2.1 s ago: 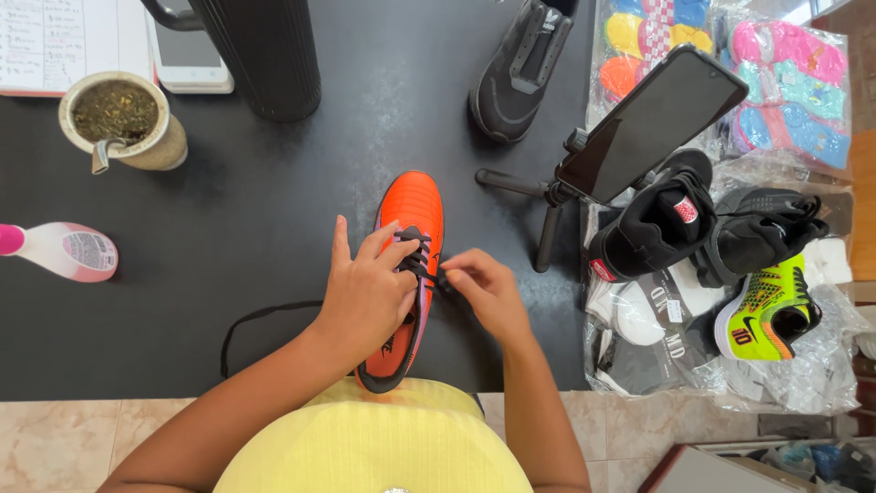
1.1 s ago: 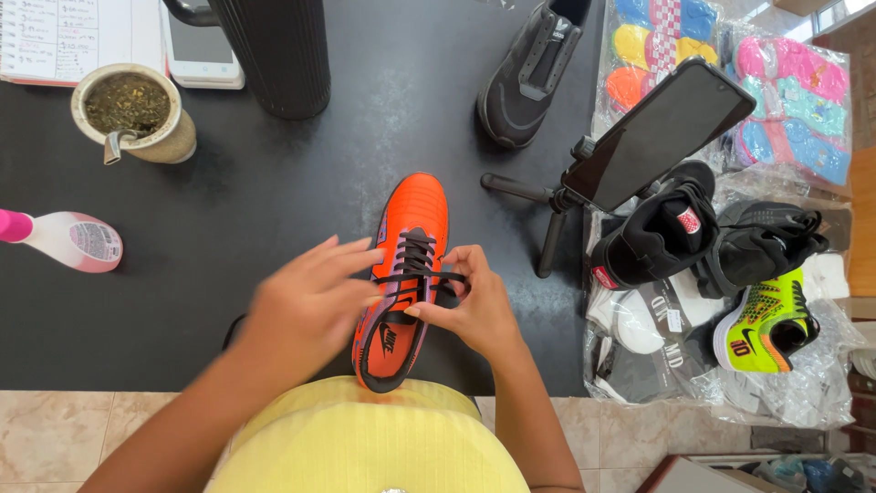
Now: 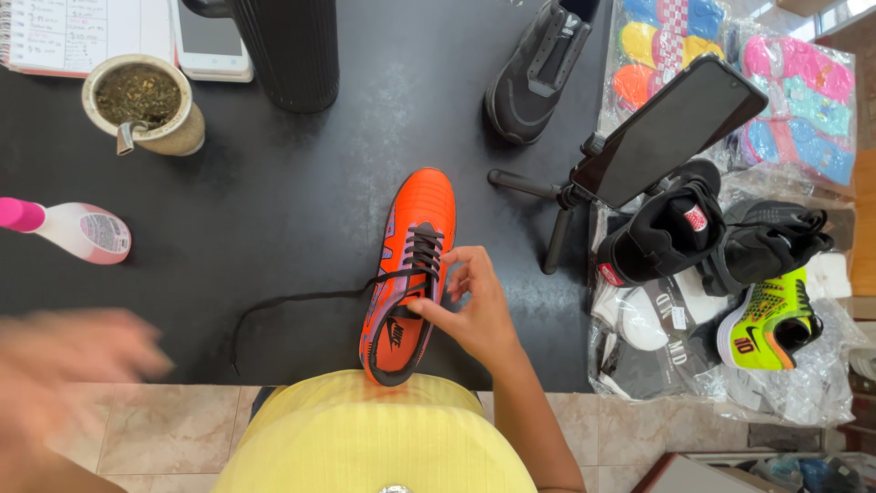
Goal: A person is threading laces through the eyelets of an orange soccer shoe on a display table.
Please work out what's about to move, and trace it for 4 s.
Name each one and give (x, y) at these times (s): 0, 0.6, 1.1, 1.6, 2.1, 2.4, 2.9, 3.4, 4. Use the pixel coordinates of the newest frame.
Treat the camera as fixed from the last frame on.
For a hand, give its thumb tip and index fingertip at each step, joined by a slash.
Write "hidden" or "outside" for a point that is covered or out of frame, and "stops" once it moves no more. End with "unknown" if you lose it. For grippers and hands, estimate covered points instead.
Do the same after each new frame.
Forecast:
orange soccer shoe: (411, 274) (413, 270) (384, 271) (381, 271) (382, 271) (382, 272) (393, 271) stops
black shoelace: (415, 270) (361, 246) (361, 246) (361, 246) (361, 246) (363, 247) (381, 252) (373, 252) (384, 253)
left hand: (39, 408)/(101, 407) (405, 299)/(385, 240) (345, 273)/(358, 242) (341, 276)/(357, 245) (343, 278)/(358, 245) (345, 278)/(357, 244) (362, 281)/(367, 239) (360, 280)/(364, 238) (375, 287)/(363, 239)
right hand: (417, 307)/(443, 268) (433, 315)/(442, 275) (447, 307)/(429, 273) (454, 280)/(438, 236) (451, 284)/(435, 264) (431, 260)/(438, 255) (442, 253)/(446, 259) (443, 262)/(438, 269) (473, 257)/(450, 267)

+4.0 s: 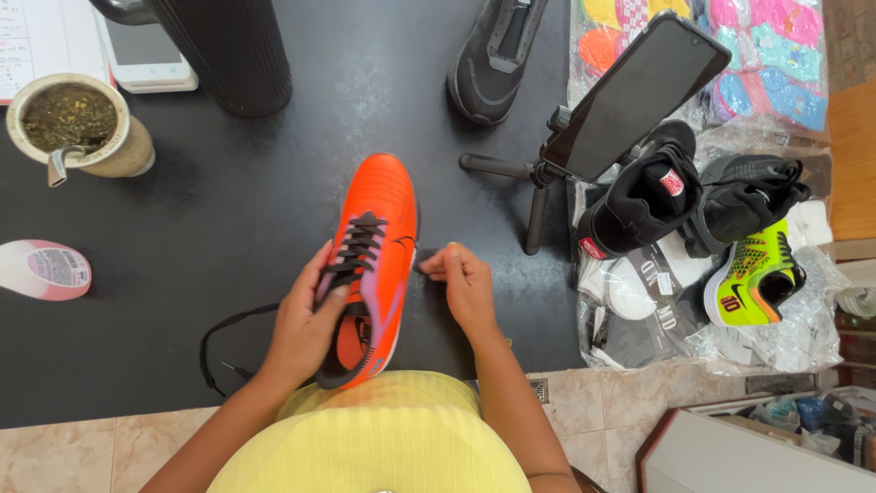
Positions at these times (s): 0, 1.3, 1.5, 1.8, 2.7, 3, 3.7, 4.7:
orange soccer shoe: (368, 271) (385, 274) stops
black shoelace: (357, 253) (377, 276) (373, 276) (379, 273) (386, 265) (389, 263) (383, 255) (398, 265)
left hand: (351, 290)/(333, 242) (309, 309)/(323, 349) (141, 352)/(148, 394) outside (373, 277)/(370, 263) (373, 274)/(373, 264) (373, 272)/(374, 266) (400, 292)/(357, 296)
right hand: (450, 246)/(428, 259) (420, 305)/(421, 256) (420, 285)/(411, 269) (399, 272)/(397, 268) (401, 284)/(398, 279) (400, 284)/(397, 278) (388, 277)/(388, 274) (479, 351)/(485, 354)

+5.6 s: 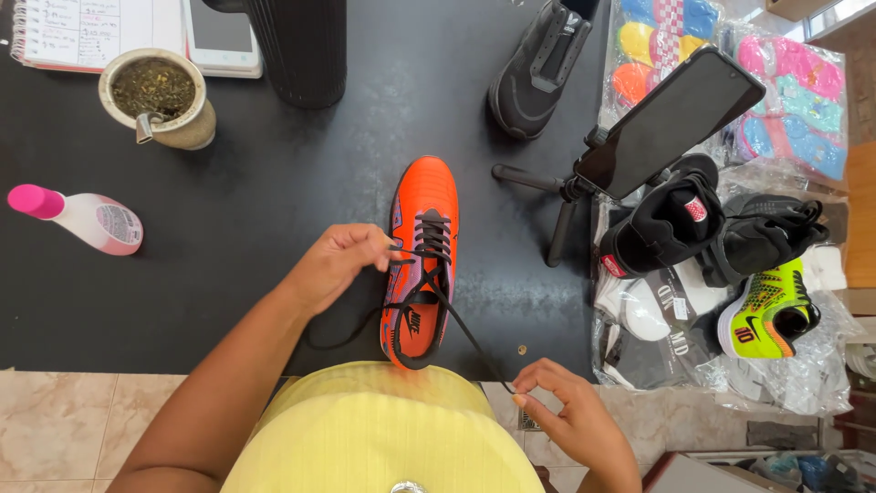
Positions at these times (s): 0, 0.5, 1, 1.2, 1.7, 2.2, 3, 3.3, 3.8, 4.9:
black shoelace: (428, 264) (427, 261) (428, 262) (429, 263) (431, 270) (434, 274) (437, 269) (445, 264) (444, 255) (440, 255)
left hand: (386, 250)/(378, 265) (377, 231)/(372, 232) (396, 248)/(376, 272) (423, 262)/(380, 268) (430, 287)/(386, 258) (430, 284)/(424, 251) (431, 290)/(425, 262) (440, 282)/(427, 271) (449, 288)/(434, 277) (437, 291)/(434, 277)
right hand: (518, 397)/(516, 401) (520, 395)/(519, 400) (520, 391)/(520, 398) (517, 393)/(517, 399) (612, 427)/(608, 420) (712, 418)/(710, 422) (722, 330)/(718, 326) (727, 270)/(717, 264) (479, 278)/(470, 272) (452, 273)/(451, 274)

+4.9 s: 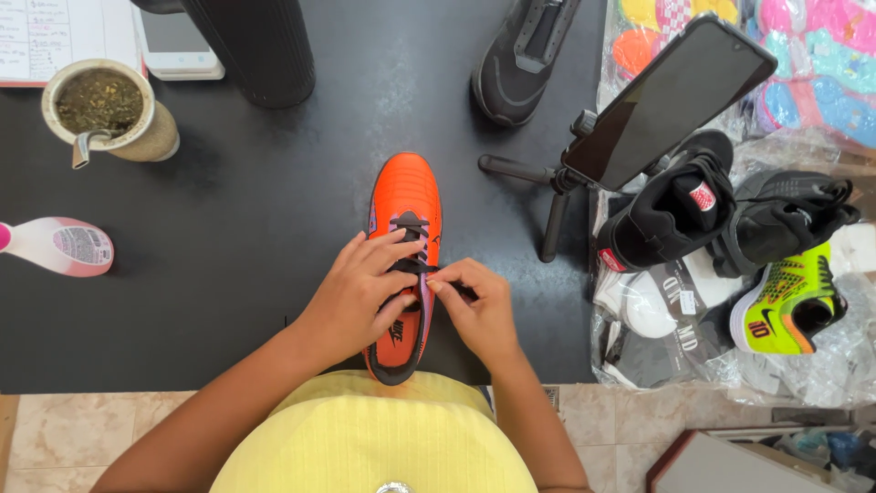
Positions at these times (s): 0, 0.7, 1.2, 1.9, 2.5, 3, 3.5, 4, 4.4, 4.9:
black shoelace: (418, 263) (420, 262) (417, 266) (398, 279) (395, 285) (387, 291) (411, 267) stops
left hand: (416, 301)/(413, 287) (418, 283)/(408, 289) (420, 284)/(409, 288) (334, 346)/(340, 359) (156, 387)/(159, 395) (303, 445)/(336, 441) (399, 294)/(381, 293) (389, 315)/(360, 309) (380, 316)/(371, 330) (349, 317)/(351, 301)
right hand: (431, 282)/(430, 283) (447, 272)/(445, 254) (422, 301)/(442, 262) (413, 307)/(438, 258) (411, 302)/(423, 258) (422, 295)/(424, 258) (424, 293)/(424, 263) (421, 298)/(439, 268) (427, 382)/(444, 366) (484, 324)/(492, 295)

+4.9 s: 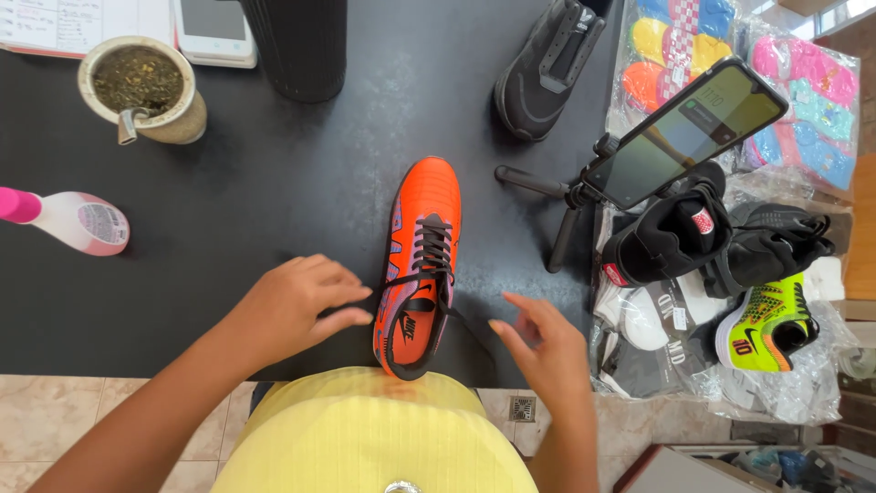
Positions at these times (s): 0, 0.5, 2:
left hand: (365, 312)/(366, 296) (402, 292)/(394, 311) (402, 279)/(394, 279)
right hand: (493, 326)/(502, 299) (437, 289)/(432, 292) (421, 291)/(423, 283)

